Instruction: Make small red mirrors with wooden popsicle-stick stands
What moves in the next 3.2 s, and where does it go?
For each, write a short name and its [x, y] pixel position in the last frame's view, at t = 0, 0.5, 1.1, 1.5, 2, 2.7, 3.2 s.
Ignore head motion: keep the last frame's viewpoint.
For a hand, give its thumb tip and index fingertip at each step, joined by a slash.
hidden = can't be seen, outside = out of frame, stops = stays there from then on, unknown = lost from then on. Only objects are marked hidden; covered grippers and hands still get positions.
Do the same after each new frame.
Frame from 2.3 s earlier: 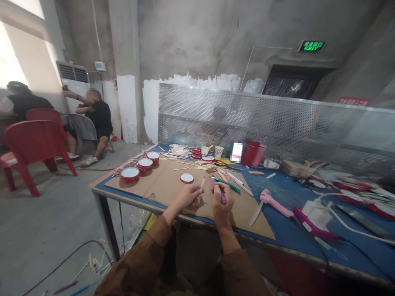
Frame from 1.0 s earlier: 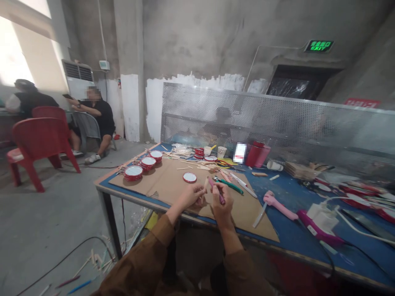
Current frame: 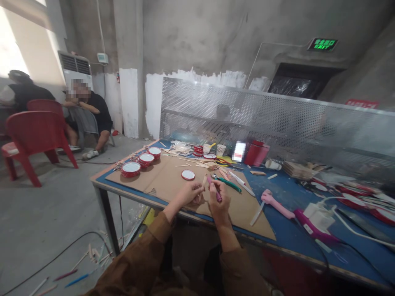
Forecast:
pink pen-shaped craft tool: [215, 189] [219, 191] [219, 191] [214, 188] [215, 190] [216, 189] [223, 182]
right hand: [214, 185]/[212, 184] [216, 186]/[213, 184] [217, 185]/[214, 184] [213, 186]/[211, 184] [214, 186]/[212, 183] [214, 185]/[212, 183] [219, 181]/[219, 176]

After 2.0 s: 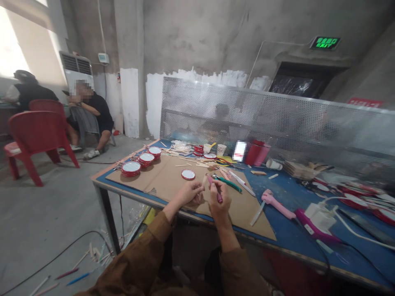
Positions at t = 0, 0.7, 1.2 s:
pink pen-shaped craft tool: [215, 189] [216, 189] [223, 182]
right hand: [214, 185]/[212, 182] [214, 185]/[212, 183] [219, 181]/[219, 176]

